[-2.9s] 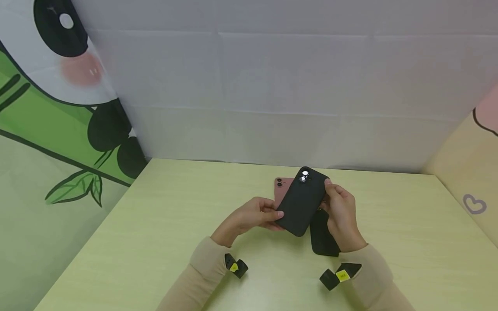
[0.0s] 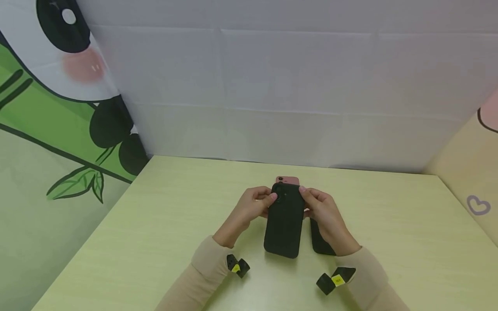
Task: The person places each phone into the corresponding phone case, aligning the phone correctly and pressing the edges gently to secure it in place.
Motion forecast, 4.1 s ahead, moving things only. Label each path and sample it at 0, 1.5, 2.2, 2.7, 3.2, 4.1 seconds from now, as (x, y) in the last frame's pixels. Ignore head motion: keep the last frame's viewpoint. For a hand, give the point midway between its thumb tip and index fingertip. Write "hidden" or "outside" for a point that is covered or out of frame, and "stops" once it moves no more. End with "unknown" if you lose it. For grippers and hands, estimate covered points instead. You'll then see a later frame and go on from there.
black phone in black case: (285, 219) (270, 196) (268, 198) (270, 198) (273, 191) (263, 218)
left hand: (270, 196) (242, 173) (242, 175) (244, 174) (252, 176) (244, 204)
right hand: (291, 192) (281, 214) (281, 219) (282, 220) (282, 214) (266, 230)

